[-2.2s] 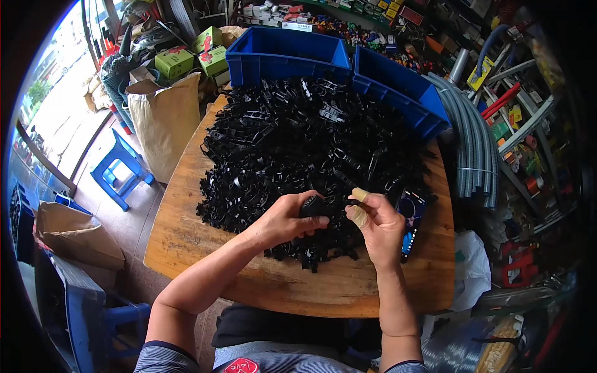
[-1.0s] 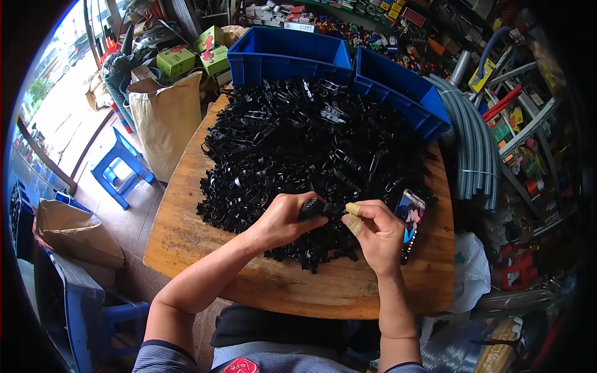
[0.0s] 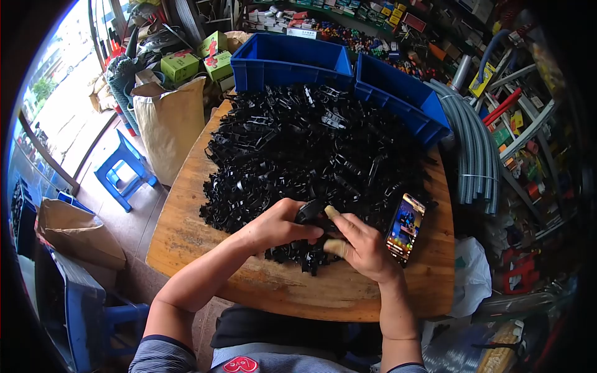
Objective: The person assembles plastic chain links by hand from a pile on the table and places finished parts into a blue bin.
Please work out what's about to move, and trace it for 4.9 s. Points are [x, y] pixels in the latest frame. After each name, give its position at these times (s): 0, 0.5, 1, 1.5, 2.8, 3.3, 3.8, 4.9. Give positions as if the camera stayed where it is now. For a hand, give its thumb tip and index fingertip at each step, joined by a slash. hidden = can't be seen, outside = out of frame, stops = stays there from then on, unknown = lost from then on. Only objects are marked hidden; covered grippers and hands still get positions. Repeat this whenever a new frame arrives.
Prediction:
black ribbed plastic link: [310, 212] [312, 220] [405, 59] hidden hidden hidden hidden hidden
black ribbed plastic link: hidden hidden hidden [300, 149] [312, 212] [318, 222] stops
small black plastic clip: hidden hidden hidden hidden [328, 221] [344, 216] [333, 222] hidden
left hand: [321, 235]/[318, 231] [324, 239]/[317, 235] [407, 67]/[404, 62] [294, 160]/[297, 148] [322, 224]/[320, 223] [326, 228]/[308, 223] [324, 227]/[306, 223] [320, 231]/[309, 218]
right hand: [328, 242]/[327, 212] [328, 242]/[327, 212] [352, 227]/[354, 207] [350, 227]/[348, 215] [331, 229]/[331, 218] [346, 222]/[348, 212] [335, 228]/[342, 222] [321, 240]/[327, 209]

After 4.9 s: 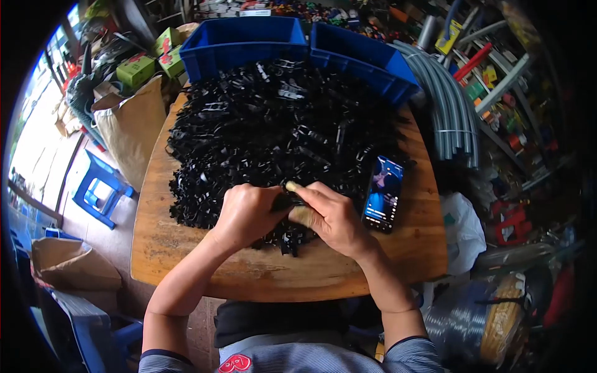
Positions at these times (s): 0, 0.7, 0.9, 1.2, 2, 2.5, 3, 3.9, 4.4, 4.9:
black ribbed plastic link: [285, 200] [273, 185] [274, 185] [272, 184] hidden hidden hidden hidden hidden hidden
black ribbed plastic link: hidden hidden hidden hidden hidden hidden hidden [272, 170] [287, 189] [286, 196]
left hand: [291, 210]/[277, 198] [288, 186]/[273, 205] [289, 187]/[275, 203] [286, 184]/[271, 210] [279, 195]/[275, 210] [291, 210]/[288, 222] [356, 49]/[347, 47] [280, 176]/[273, 163] [297, 200]/[279, 192] [292, 202]/[275, 194]
right hand: [291, 219]/[291, 185] [404, 220]/[400, 218] [406, 220]/[402, 218] [410, 212]/[405, 209] [282, 205]/[275, 179] [296, 223]/[290, 209] [346, 184]/[344, 165] [307, 185]/[303, 173] [301, 192]/[304, 183] [300, 203]/[300, 189]

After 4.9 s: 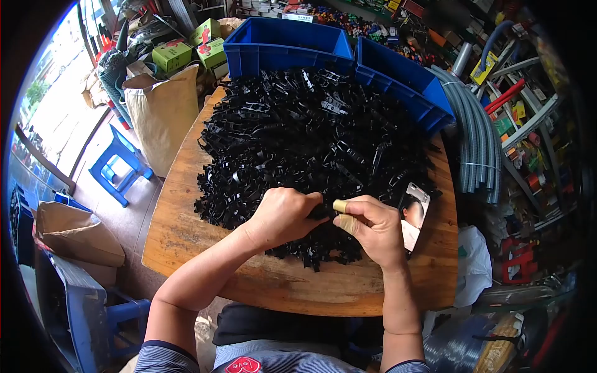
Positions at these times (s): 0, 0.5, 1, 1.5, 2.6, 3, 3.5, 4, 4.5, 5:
black ribbed plastic link: [320, 211] [320, 217] [339, 205] hidden hidden hidden hidden hidden hidden hidden
black ribbed plastic link: hidden hidden hidden hidden hidden [327, 185] [320, 190] [312, 199] [327, 202] [321, 204]
small black plastic clip: hidden hidden hidden hidden hidden hidden [341, 203] [342, 204] [356, 200] [344, 205]
left hand: [325, 218]/[310, 207] [320, 228]/[315, 211] [351, 220]/[341, 207] [331, 129]/[323, 130] [338, 166]/[345, 157] [322, 192]/[323, 182] [325, 187]/[316, 186] [318, 212]/[308, 201] [316, 213]/[322, 196] [328, 212]/[311, 204]
right hand: [336, 221]/[338, 207] [332, 231]/[330, 202] [352, 220]/[355, 186] [346, 238]/[345, 219] [348, 221]/[352, 218] [351, 207]/[351, 194] [347, 204]/[341, 199] [347, 208]/[341, 191] [353, 207]/[355, 192] [341, 214]/[345, 199]

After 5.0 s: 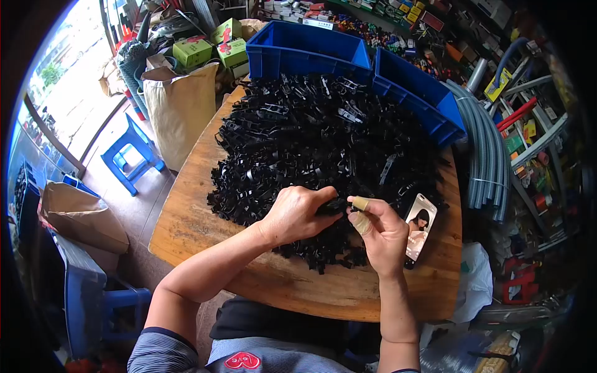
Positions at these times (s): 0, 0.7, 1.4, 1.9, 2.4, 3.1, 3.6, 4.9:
black ribbed plastic link: [332, 206] [336, 217] [339, 224] hidden hidden hidden hidden hidden
black ribbed plastic link: hidden hidden hidden hidden hidden [350, 128] [329, 194] [335, 209]
left hand: [338, 214]/[322, 206] [323, 223]/[321, 211] [325, 228]/[323, 219] [315, 233]/[311, 223] [413, 69]/[405, 74] [343, 132]/[338, 119] [335, 210]/[326, 201] [333, 225]/[331, 205]
right hand: [351, 217]/[355, 203] [343, 228]/[343, 209] [341, 230]/[339, 214] [339, 243]/[331, 228] [334, 228]/[337, 209] [340, 225]/[342, 218] [349, 217]/[346, 205] [357, 218]/[350, 212]

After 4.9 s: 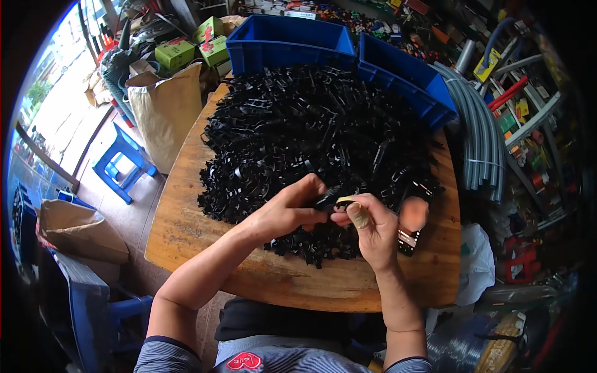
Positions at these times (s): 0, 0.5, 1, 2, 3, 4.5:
black ribbed plastic link: [326, 200] [323, 206] [322, 207] [320, 216] hidden hidden
black ribbed plastic link: hidden hidden hidden hidden [340, 130] [330, 207]
left hand: [325, 218]/[322, 197] [331, 214]/[314, 208] [329, 213]/[308, 208] [329, 230]/[316, 213] [342, 134]/[331, 127] [321, 216]/[318, 202]

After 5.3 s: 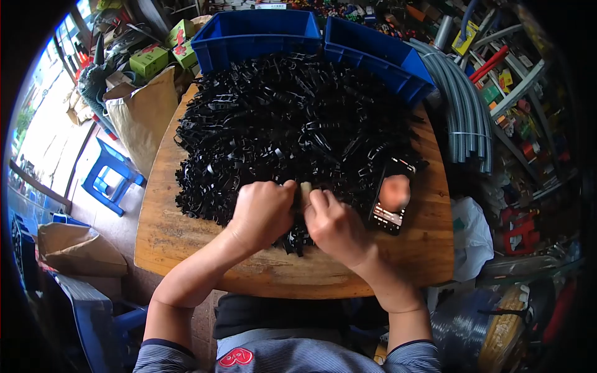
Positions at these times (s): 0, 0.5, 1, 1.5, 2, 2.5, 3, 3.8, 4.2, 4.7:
black ribbed plastic link: [298, 200] [384, 5] hidden hidden hidden hidden hidden hidden hidden hidden
black ribbed plastic link: hidden hidden [317, 123] [287, 179] [294, 181] [297, 191] [296, 187] [287, 200] [287, 187] hidden
small black plastic clip: hidden hidden hidden [310, 194] [308, 183] [322, 183] [312, 184] hidden hidden hidden
left hand: [287, 208]/[287, 192] [395, 20]/[378, 13] [314, 125]/[312, 116] [290, 195]/[285, 179] [295, 197]/[298, 180] [304, 202]/[288, 194] [302, 196]/[285, 189] [284, 208]/[280, 193] [300, 195]/[290, 188] [355, 50]/[357, 40]
right hand: [311, 210]/[306, 184] [299, 211]/[297, 193] [311, 204]/[309, 196] [307, 201]/[319, 197] [309, 188]/[303, 173] [323, 179]/[328, 183] [316, 183]/[321, 186] [303, 209]/[296, 184] [318, 194]/[323, 164] [321, 197]/[323, 187]

